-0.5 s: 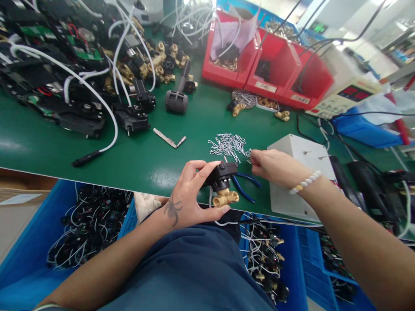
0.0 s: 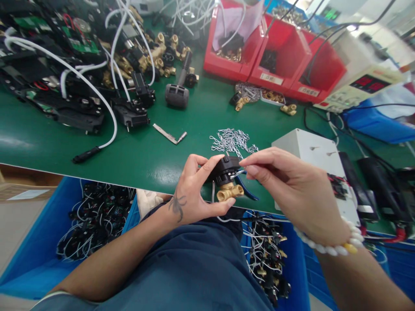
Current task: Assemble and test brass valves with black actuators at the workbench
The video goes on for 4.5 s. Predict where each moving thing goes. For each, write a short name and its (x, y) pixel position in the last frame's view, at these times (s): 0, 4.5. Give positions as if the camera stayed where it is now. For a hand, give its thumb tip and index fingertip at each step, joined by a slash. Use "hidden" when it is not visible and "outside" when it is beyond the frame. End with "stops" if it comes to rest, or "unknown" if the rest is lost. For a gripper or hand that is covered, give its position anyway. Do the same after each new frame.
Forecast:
blue-handled pliers: (246, 187) (362, 178)
small metal retaining clip: (239, 173) (228, 176)
right hand: (250, 166)/(241, 168) (287, 184)/(265, 173)

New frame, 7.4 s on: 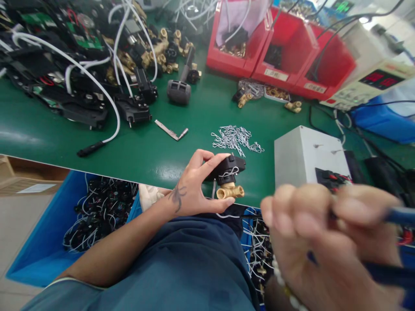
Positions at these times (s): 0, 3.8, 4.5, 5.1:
brass valve with black actuator: (229, 177) (227, 178) (221, 175) (219, 176)
blue-handled pliers: hidden outside (265, 175) (256, 178)
small metal retaining clip: (230, 173) (228, 175) (222, 172) (218, 173)
left hand: (229, 199)/(231, 156) (228, 199)/(232, 158) (223, 196)/(222, 154) (221, 197)/(222, 153)
right hand: (290, 212)/(293, 206) (278, 185)/(270, 173) (249, 179)/(262, 172) (229, 171)/(228, 178)

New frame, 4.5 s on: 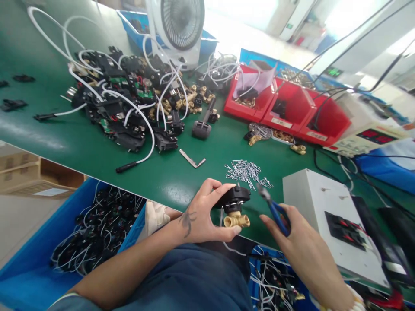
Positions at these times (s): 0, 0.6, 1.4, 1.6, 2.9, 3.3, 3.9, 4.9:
blue-handled pliers: (275, 212) (266, 213) (249, 216) stops
black rubber mallet: (204, 123) (204, 123) (204, 123) (188, 134) (343, 216) outside (267, 211) (276, 211)
right hand: (259, 213)/(271, 208) (243, 204)/(242, 210) (201, 128)/(200, 124) (204, 130)/(192, 123) (334, 245)/(313, 247) (356, 238)/(330, 251) (283, 238)/(298, 266) (300, 233)/(306, 266)

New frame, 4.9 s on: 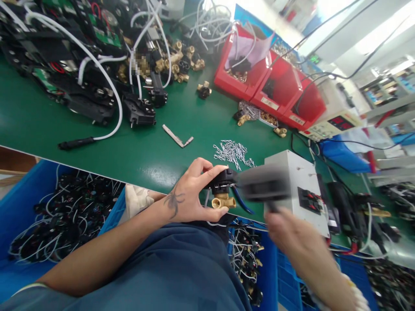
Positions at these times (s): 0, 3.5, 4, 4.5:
black rubber mallet: (267, 190) (382, 202) (259, 197) (339, 192)
right hand: (289, 210)/(287, 235) (330, 225)/(313, 261) (283, 227)/(293, 263) (294, 226)/(298, 261)

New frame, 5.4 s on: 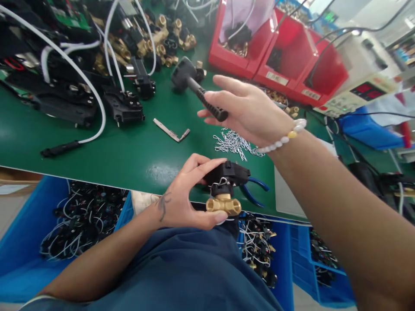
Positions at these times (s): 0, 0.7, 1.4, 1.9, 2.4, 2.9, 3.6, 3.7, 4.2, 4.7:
brass valve with black actuator: (225, 187) (224, 185) (229, 193) (228, 191) (224, 192) (221, 189) (227, 194) (227, 191) (242, 190) (242, 190)
black rubber mallet: (193, 85) (174, 111) (174, 111) (174, 111) (174, 111) (174, 111) (264, 119) (309, 146) (286, 208) (305, 222)
small metal retaining clip: (223, 182) (224, 182) (231, 191) (226, 190) (222, 191) hidden hidden hidden hidden hidden
left hand: (224, 215)/(230, 161) (228, 214)/(226, 157) (235, 213)/(228, 164) (228, 209)/(228, 164) (224, 208)/(227, 167) (222, 206)/(227, 167) (226, 208)/(234, 175) (233, 208)/(236, 174) (260, 194)/(267, 151) (263, 203)/(299, 168)
right hand: (210, 98)/(209, 86) (236, 194)/(244, 189) (244, 191)/(241, 193) (241, 189)/(234, 189) (236, 185)/(235, 193) (233, 174)/(235, 166) (268, 150)/(245, 162) (304, 178)/(268, 197) (278, 219)/(284, 273) (283, 234)/(265, 273)

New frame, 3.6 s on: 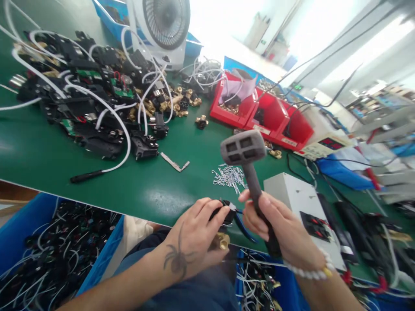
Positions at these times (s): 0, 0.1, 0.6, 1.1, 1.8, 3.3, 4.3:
brass valve with black actuator: (224, 226) (223, 223) (235, 223) (235, 223) (235, 223) (228, 223) (226, 225)
black rubber mallet: (249, 170) (277, 193) (267, 239) (273, 247) (267, 234) (190, 142) (190, 142)
left hand: (223, 241)/(229, 209) (229, 242)/(231, 208) (249, 227)/(252, 193) (251, 234)/(269, 209) (249, 236)/(252, 230) (229, 239)/(230, 214) (229, 245)/(226, 220)
right hand: (254, 191)/(238, 199) (281, 216)/(257, 230) (268, 253)/(276, 309) (273, 268)/(259, 309) (267, 264)/(241, 262) (236, 241)/(233, 218) (223, 257)/(225, 214)

